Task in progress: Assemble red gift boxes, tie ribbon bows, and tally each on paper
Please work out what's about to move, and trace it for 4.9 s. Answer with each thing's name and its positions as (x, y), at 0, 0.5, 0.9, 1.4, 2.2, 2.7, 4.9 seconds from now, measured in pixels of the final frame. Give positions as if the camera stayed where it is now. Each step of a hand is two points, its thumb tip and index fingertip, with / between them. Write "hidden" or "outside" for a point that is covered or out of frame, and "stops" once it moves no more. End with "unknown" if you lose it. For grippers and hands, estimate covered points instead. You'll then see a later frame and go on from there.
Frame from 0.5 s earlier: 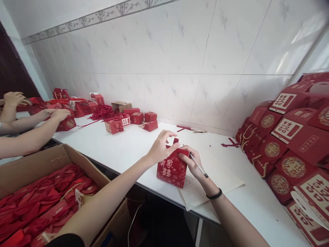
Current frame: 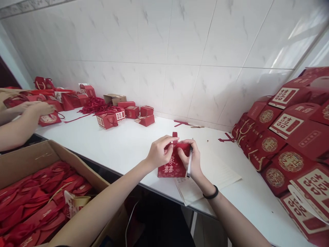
red floral gift box with tab: (172, 163) (173, 164) (172, 164) (173, 164) (173, 164) (173, 164) outside

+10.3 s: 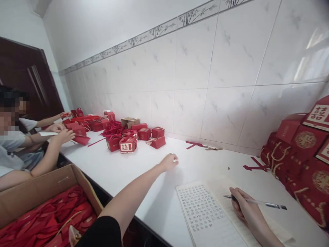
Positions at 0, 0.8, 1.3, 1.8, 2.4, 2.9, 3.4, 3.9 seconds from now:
red gift box with ribbon bow: (128, 143) (128, 144) (144, 157) (160, 199) (162, 204) (173, 217) stops
clear pen with black cap: (256, 202) (252, 201) (249, 200) (250, 228) outside outside outside outside
left hand: (177, 163)/(178, 161) (135, 143)/(119, 139) (142, 157)/(136, 147) (145, 206)/(159, 179) (162, 196)/(166, 180) (170, 212)/(172, 186) (166, 209)/(169, 204) (162, 206)/(156, 209)

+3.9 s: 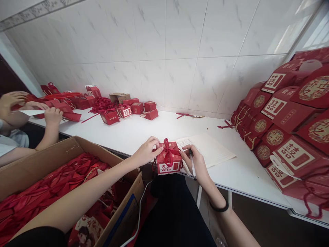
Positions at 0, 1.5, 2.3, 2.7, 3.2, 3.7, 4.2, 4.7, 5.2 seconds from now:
clear pen with black cap: (192, 163) (189, 155) (196, 168) (168, 174) (169, 179) (171, 185) (193, 164) (208, 175) (194, 158)
left hand: (162, 148)/(158, 151) (170, 149)/(166, 148) (169, 147)/(168, 149) (170, 148)/(169, 149) (171, 147)/(169, 148) (171, 147)/(169, 148) (171, 147)/(169, 149) (174, 148)/(172, 150) (173, 149)/(172, 149)
right hand: (182, 151)/(183, 151) (179, 144)/(181, 145) (181, 154)/(188, 159) (164, 160)/(164, 162) (168, 160)/(165, 166) (168, 163)/(168, 168) (182, 150)/(187, 153) (192, 154)/(198, 157) (184, 149)/(185, 147)

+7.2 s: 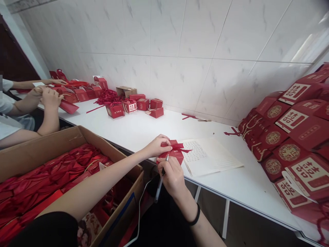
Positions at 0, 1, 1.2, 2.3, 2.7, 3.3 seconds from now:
clear pen with black cap: (161, 179) (199, 166) (199, 171) (199, 153) stops
left hand: (172, 148)/(170, 149) (174, 148)/(172, 149) (174, 148)/(172, 150) (164, 141)/(163, 145) (165, 141)/(166, 139) (166, 140)/(165, 141)
right hand: (164, 162)/(159, 171) (185, 151)/(191, 155) (186, 153)/(193, 158) (183, 143)/(187, 145) (182, 145)/(186, 146) (182, 146)/(186, 147)

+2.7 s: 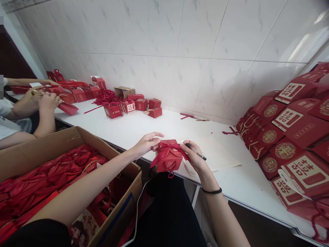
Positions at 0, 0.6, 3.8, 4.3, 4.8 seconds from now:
red gift box with ribbon bow: (169, 157) (167, 158) outside outside hidden
clear pen with black cap: (197, 152) (197, 153) hidden hidden (208, 172)
left hand: (163, 141)/(164, 139) (164, 140)/(163, 141) outside outside unknown

